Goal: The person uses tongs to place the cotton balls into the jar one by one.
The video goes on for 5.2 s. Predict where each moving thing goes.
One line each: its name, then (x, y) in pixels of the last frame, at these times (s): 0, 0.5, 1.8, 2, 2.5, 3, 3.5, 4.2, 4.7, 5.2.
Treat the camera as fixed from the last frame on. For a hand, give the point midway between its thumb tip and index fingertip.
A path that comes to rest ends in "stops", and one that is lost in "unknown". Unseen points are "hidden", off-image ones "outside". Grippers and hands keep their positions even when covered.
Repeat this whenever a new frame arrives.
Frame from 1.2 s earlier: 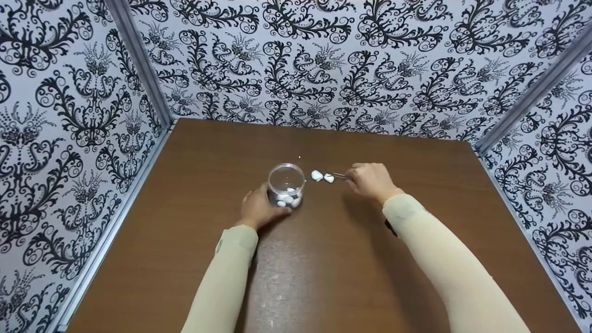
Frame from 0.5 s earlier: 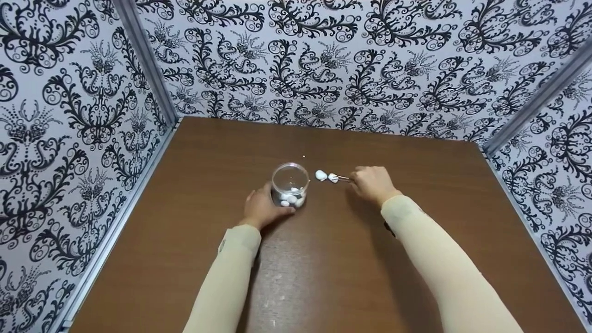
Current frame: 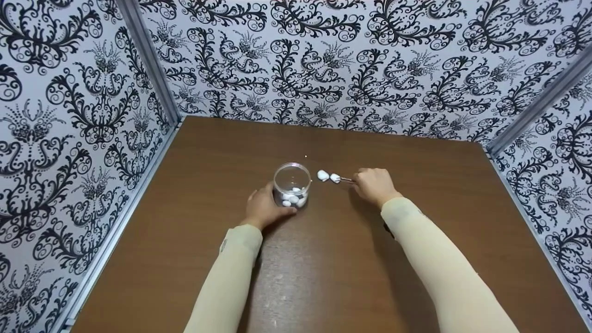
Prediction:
small metal tongs: (346, 179) (346, 181) (323, 174) (316, 176) (315, 179) (328, 173) (336, 175) stops
white cotton ball: (335, 178) (335, 178) (308, 172) (301, 174) hidden hidden hidden hidden hidden hidden
right hand: (358, 186) (359, 187) (333, 179) (327, 181) (325, 184) (336, 179) (346, 180) stops

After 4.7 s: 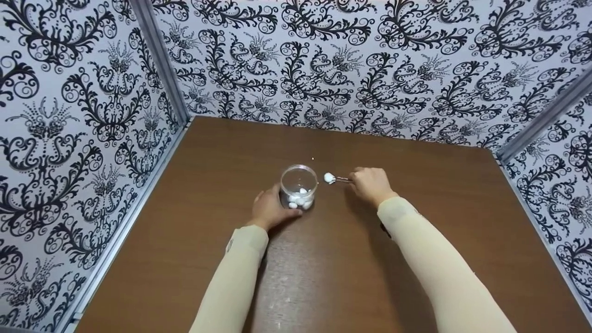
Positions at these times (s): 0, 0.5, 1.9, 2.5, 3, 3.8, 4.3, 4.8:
small metal tongs: (343, 179) (342, 181) (321, 177) (321, 180) (332, 177) (348, 203) (344, 204) (342, 205)
white cotton ball: (329, 178) (330, 178) (305, 176) (305, 189) stops
right hand: (354, 185) (355, 185) (332, 182) (333, 185) (343, 183) (356, 210) (353, 213) (350, 214)

